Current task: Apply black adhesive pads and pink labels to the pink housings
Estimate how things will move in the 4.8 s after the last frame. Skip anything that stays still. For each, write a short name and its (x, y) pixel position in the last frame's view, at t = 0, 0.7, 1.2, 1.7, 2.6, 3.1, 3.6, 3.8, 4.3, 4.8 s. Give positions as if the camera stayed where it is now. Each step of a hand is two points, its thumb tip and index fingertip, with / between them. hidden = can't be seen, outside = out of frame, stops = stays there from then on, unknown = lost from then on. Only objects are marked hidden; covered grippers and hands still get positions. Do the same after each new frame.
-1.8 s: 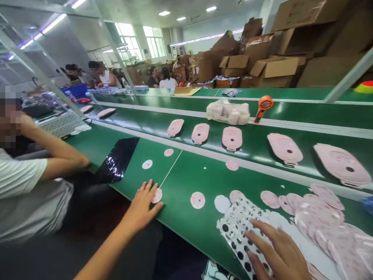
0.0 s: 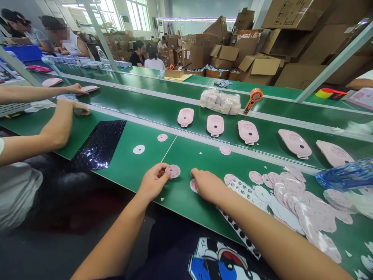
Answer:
bunch of pink round labels: (195, 186) (251, 195) (239, 205) (224, 215) (258, 199) (256, 197) (254, 195) (264, 186) (274, 193) (284, 200)
white round label: (139, 149) (148, 165) (156, 178) (205, 214) (257, 232) (255, 228) hidden hidden hidden hidden
pink round label: (162, 138) (162, 138) (162, 138) (162, 138) (162, 138) (185, 149) (219, 166) (272, 178) hidden hidden
pink oval housing: (185, 117) (185, 117) (185, 117) (185, 117) (185, 117) (185, 117) (185, 117) (185, 117) (250, 117) (164, 150)
left hand: (172, 172)/(171, 171) (157, 151)/(157, 146) (161, 204)/(159, 175) (198, 210)/(211, 207) (203, 166)/(201, 160) (175, 142)/(174, 137) (217, 156)/(218, 154) (266, 176)/(273, 166) (263, 116)/(256, 117) (165, 150)/(159, 148)
right hand: (199, 183)/(193, 180) (246, 194)/(248, 178) unknown

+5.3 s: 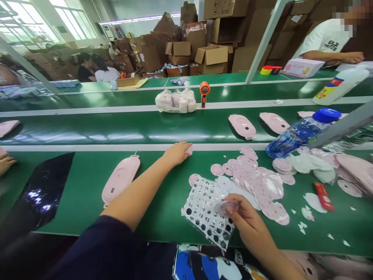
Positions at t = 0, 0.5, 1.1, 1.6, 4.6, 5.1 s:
bunch of pink round labels: (226, 208) (236, 199) (225, 200) (226, 201) hidden hidden
pink round label: (189, 150) (207, 178) (214, 198) (215, 198) hidden hidden
stack of black adhesive pad sheets: hidden hidden hidden hidden (89, 119) (153, 164)
left hand: (190, 152)/(190, 147) (216, 180)/(212, 177) (214, 197)/(219, 201) (197, 198)/(203, 201) (63, 150)/(58, 138) (141, 170)/(145, 161)
right hand: (229, 206)/(226, 202) (243, 196)/(239, 198) (224, 198)/(223, 192) (227, 200)/(226, 193) unknown

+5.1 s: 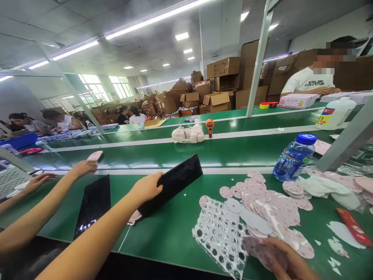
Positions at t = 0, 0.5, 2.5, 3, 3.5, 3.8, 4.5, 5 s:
stack of black adhesive pad sheets: (169, 185) (169, 190) (176, 199) stops
left hand: (161, 185)/(164, 179) (159, 193)/(165, 187) unknown

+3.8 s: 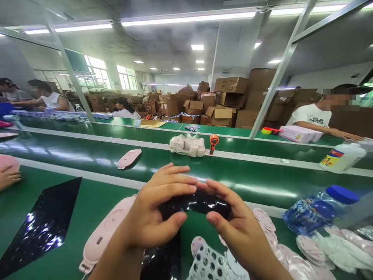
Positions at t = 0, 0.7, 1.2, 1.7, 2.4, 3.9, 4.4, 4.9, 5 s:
pink oval housing: (129, 159) (129, 159) (129, 159) (129, 159) (129, 159) (170, 162) (141, 173) (99, 211) (104, 213)
black adhesive pad sheet: (194, 204) (197, 203) (186, 200) (186, 199) (215, 209) hidden hidden hidden outside
left hand: (182, 213)/(194, 189) (189, 200)/(185, 187) (180, 182)/(169, 177) (180, 182)/(170, 177) (201, 223)/(218, 213) (180, 159)/(175, 160) (138, 184)/(137, 170) (103, 222)/(95, 207) (113, 221)/(108, 201)
right hand: (209, 213)/(209, 184) (212, 220)/(209, 200) (224, 209)/(215, 207) (224, 209)/(220, 210) (244, 194)/(244, 194) unknown

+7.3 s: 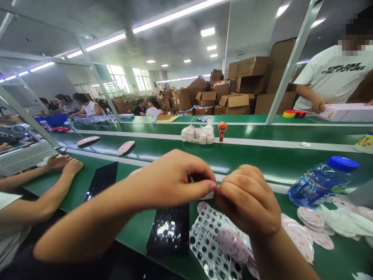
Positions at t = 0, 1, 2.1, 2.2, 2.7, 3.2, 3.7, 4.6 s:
black adhesive pad sheet: (209, 194) (189, 197) (187, 211) (186, 217) (195, 208) (197, 220) (197, 225) (183, 224)
left hand: (211, 179)/(216, 185) (206, 176)/(201, 182) (202, 195)/(199, 198) (196, 201)/(194, 205) (181, 204)/(171, 207) (205, 275)/outside outside outside
right hand: (216, 185)/(219, 194) (210, 180)/(207, 180) (204, 195)/(205, 200) (202, 197)/(204, 202) (203, 213)/(205, 216) outside outside outside

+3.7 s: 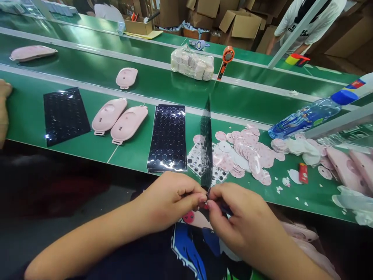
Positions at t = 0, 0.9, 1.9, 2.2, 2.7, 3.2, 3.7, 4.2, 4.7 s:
black adhesive pad sheet: (206, 146) (192, 145) (212, 141) (215, 143) (216, 137) (218, 133) (230, 133) (218, 153) (226, 150)
left hand: (207, 199)/(204, 208) (192, 193)/(194, 200) (207, 190)/(216, 178) (204, 185)/(218, 178) (199, 174)/(212, 169) (203, 169)/(198, 167) (203, 173)/(209, 170) (191, 152)/(188, 155) (174, 132)/(169, 138)
right hand: (214, 202)/(211, 207) (207, 192)/(206, 205) (214, 184)/(217, 196) (213, 184)/(215, 197) (213, 177)/(212, 189) (202, 172)/(207, 173) (211, 170)/(209, 181) (214, 173)/(217, 187) (231, 178)/(232, 193)

